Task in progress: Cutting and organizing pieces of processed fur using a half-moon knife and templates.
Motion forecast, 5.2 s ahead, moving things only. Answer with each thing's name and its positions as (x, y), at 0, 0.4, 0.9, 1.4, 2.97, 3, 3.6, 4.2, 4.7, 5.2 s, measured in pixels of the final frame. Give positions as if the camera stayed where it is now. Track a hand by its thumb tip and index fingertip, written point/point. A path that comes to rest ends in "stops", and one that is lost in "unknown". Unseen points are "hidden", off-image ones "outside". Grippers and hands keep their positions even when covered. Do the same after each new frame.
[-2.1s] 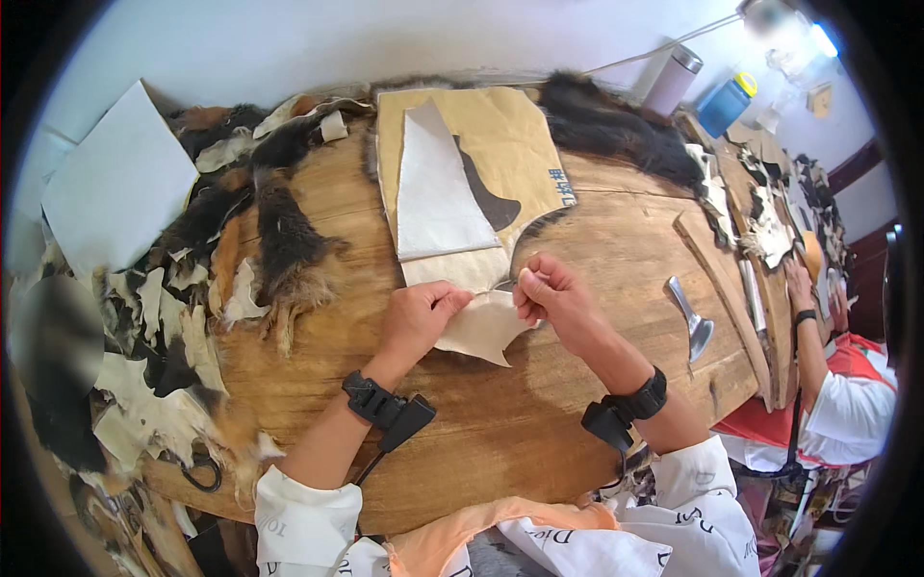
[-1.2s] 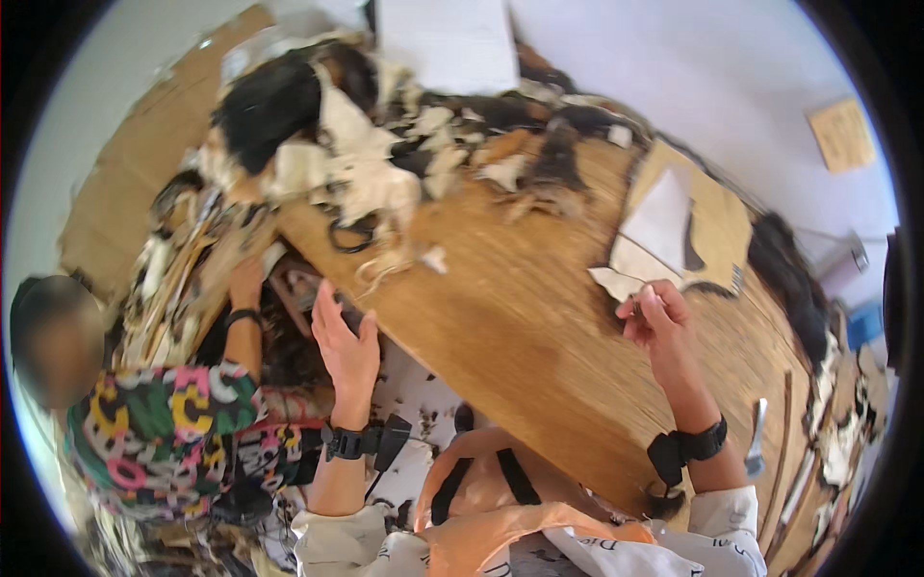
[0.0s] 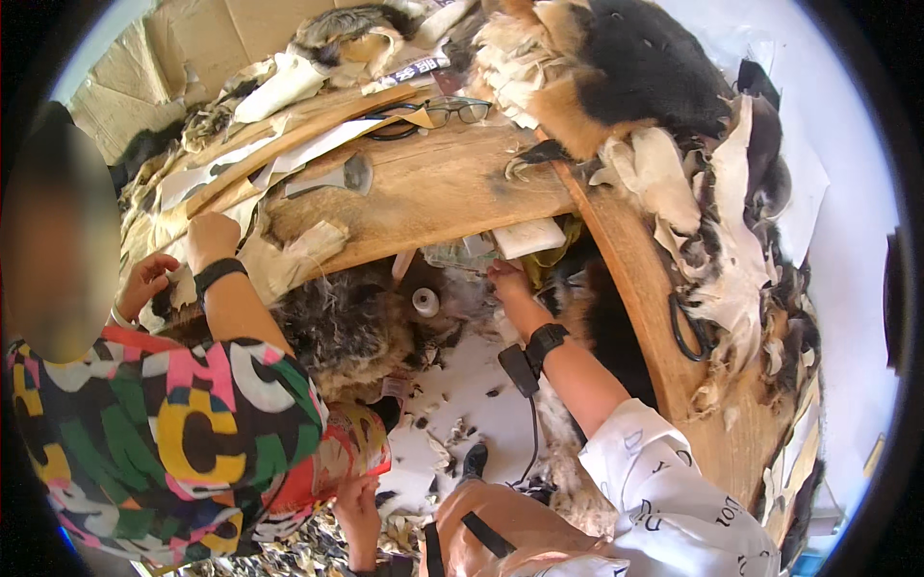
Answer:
length of white thread: hidden hidden (611, 424) (704, 549) hidden hidden hidden hidden hidden (735, 553)
left hand: (371, 488)/(373, 483) (390, 473)/(391, 470) (571, 378)/(566, 376) (623, 383)/(612, 378) (752, 523)/(740, 509) (751, 512)/(740, 500) (750, 556)/(744, 555) (741, 543)/(733, 547) (729, 542)/(724, 545) (742, 534)/(741, 527)
right hand: (482, 271)/(487, 264) (478, 280)/(480, 278) (659, 468)/(651, 470) unknown

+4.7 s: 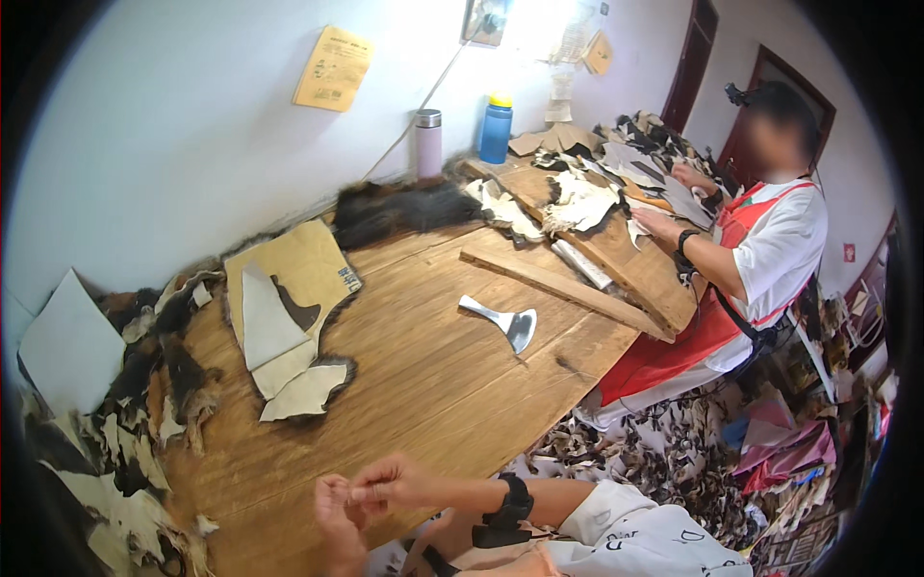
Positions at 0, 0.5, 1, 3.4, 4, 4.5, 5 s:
length of white thread: hidden (336, 481) (360, 499) (355, 504) (363, 440) (340, 503) (351, 502)
left hand: (329, 482)/(336, 484) (300, 497)/(296, 493) (350, 490)/(358, 497) (373, 509)/(363, 490) (316, 506)/(319, 493) (350, 508)/(356, 505) (357, 511)/(356, 508)
right hand: (356, 493)/(355, 501) (368, 466)/(369, 465) (371, 509)/(369, 501) (371, 508)/(362, 499) (581, 242)/(569, 233) (360, 497)/(338, 495) (373, 508)/(365, 502)

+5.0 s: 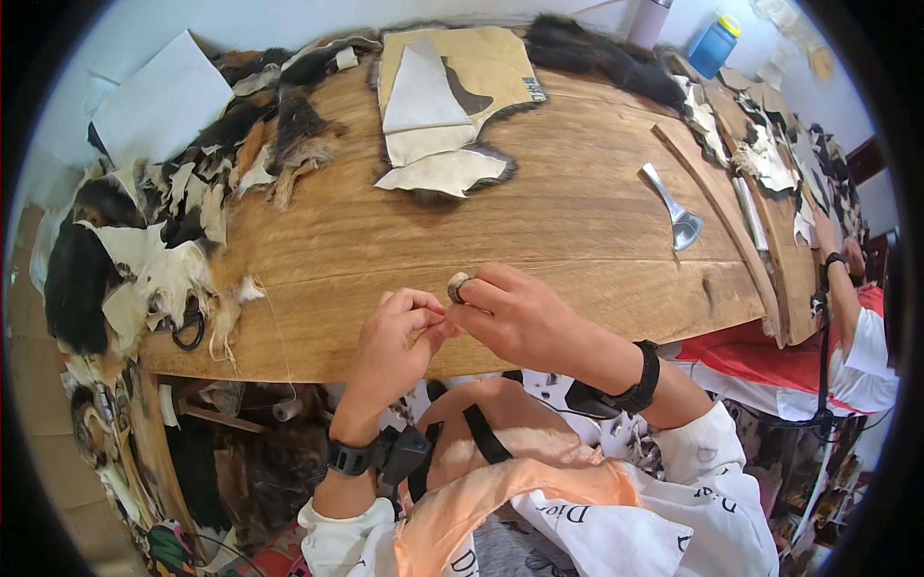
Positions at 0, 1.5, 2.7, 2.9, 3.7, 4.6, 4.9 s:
silver half-moon knife: (677, 215) (677, 215) (677, 215) (677, 215) (677, 215) (672, 214) (693, 192)
length of white thread: (448, 313) (352, 309) (579, 165) stops
left hand: (446, 327)/(445, 323) (251, 497)/(262, 505) (457, 180)/(457, 151) (456, 195)/(448, 155) (467, 215)/(454, 161) (409, 115)/(388, 107) (408, 117)/(408, 115)
right hand: (470, 331)/(466, 320) (606, 22)/(588, 13) (643, 153)/(642, 144) (541, 150)/(538, 138) (481, 171)/(486, 166) (676, 232)/(684, 216) (689, 204)/(697, 202)

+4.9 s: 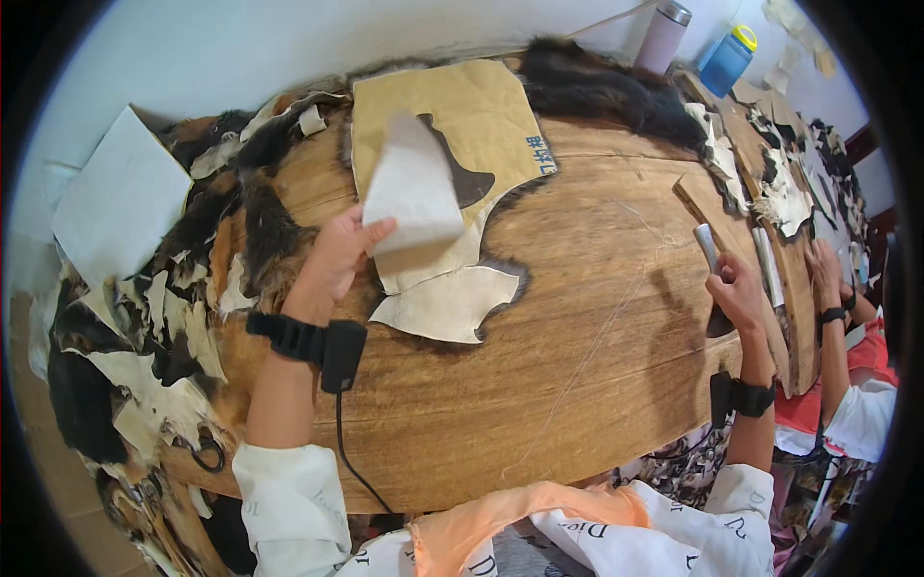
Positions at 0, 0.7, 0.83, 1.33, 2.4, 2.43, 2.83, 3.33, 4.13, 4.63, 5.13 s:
silver half-moon knife: (715, 271) (414, 284) (410, 289) (411, 296) (437, 278) (438, 278) (444, 279) (449, 300) (450, 316) (453, 374) (557, 286)
tan paper template with white back: (445, 151) (437, 225) stops
cream-backed dark fur scrap: hidden hidden hidden hidden hidden hidden hidden hidden (516, 341) (577, 348) (577, 348)
left hand: (394, 222)/(393, 206) (388, 338)/(397, 324) (378, 308)/(381, 300) (389, 311)/(389, 308) (462, 289)/(457, 284) (461, 286)/(458, 284) (467, 286)/(462, 288) (475, 304)/(463, 307) (477, 308)/(463, 305) (496, 369)/(489, 358) (400, 350)/(407, 324)
right hand: (708, 276)/(716, 271) (437, 241)/(414, 251) (416, 274)/(403, 282) (403, 295)/(402, 299) (500, 270)/(504, 265) (501, 268)/(504, 264) (480, 277)/(486, 271) (484, 280)/(486, 278) (525, 343)/(532, 334) (511, 403)/(505, 347) (582, 253)/(553, 246)

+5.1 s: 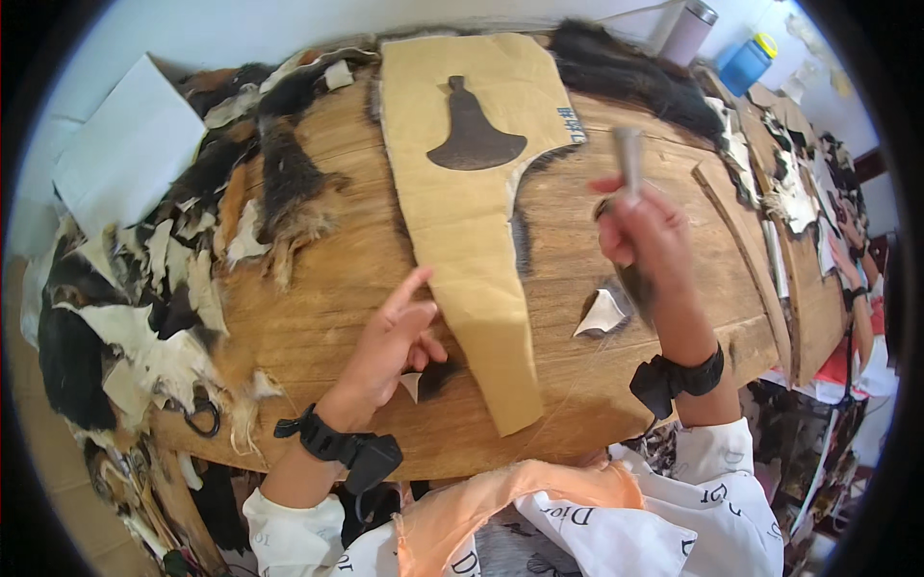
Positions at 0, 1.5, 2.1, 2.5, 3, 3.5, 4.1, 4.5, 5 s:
silver half-moon knife: (630, 216) (480, 235) (460, 245) (404, 244) (498, 159) (710, 246) (729, 262) stops
cream-backed dark fur scrap: (603, 312) (603, 312) (603, 312) (603, 312) (603, 312) (595, 356) hidden hidden hidden
narrow dark fur strip: hidden hidden hidden (440, 309) (453, 333) (547, 307) hidden hidden hidden
left hand: (426, 301)/(431, 277) (505, 308)/(502, 292) (490, 304)/(488, 303) (412, 327)/(405, 313) (475, 369)/(455, 334) (556, 364)/(576, 353) (461, 498)/(440, 473) (275, 419)/(276, 413) (283, 213)/(279, 205)
right hand: (628, 207)/(599, 199) (488, 274)/(483, 275) (468, 279)/(464, 279) (423, 287)/(438, 272) (480, 202)/(467, 200) (698, 253)/(700, 236) (663, 283)/(653, 248) (629, 294)/(610, 253) (697, 208)/(699, 184)

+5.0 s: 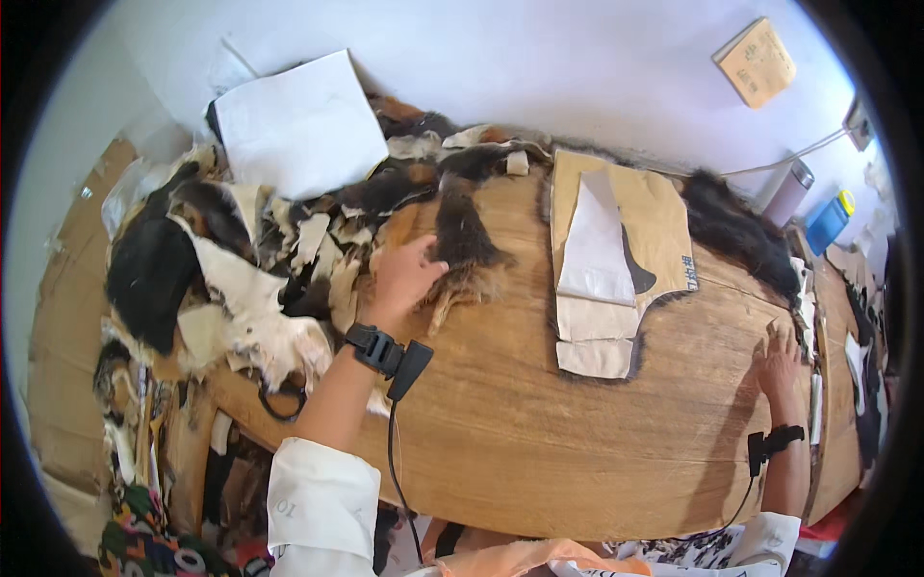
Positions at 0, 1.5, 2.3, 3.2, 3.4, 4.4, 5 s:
long ragged cream-backed pelt: (263, 320) (263, 320) (253, 325) (240, 360) (233, 360) (418, 394) (448, 402)
left hand: (437, 264)/(432, 255) (231, 355)/(229, 353) (286, 355)/(297, 352) (182, 400)/(195, 375) (176, 404)/(191, 379) (414, 391)/(447, 382) (498, 486)/(504, 474)
right hand: (757, 354)/(763, 333) (697, 354)/(694, 330) (582, 385)/(572, 370) (427, 389)/(424, 381) (363, 362)/(367, 357) (726, 383)/(726, 385) (775, 387)/(778, 379)

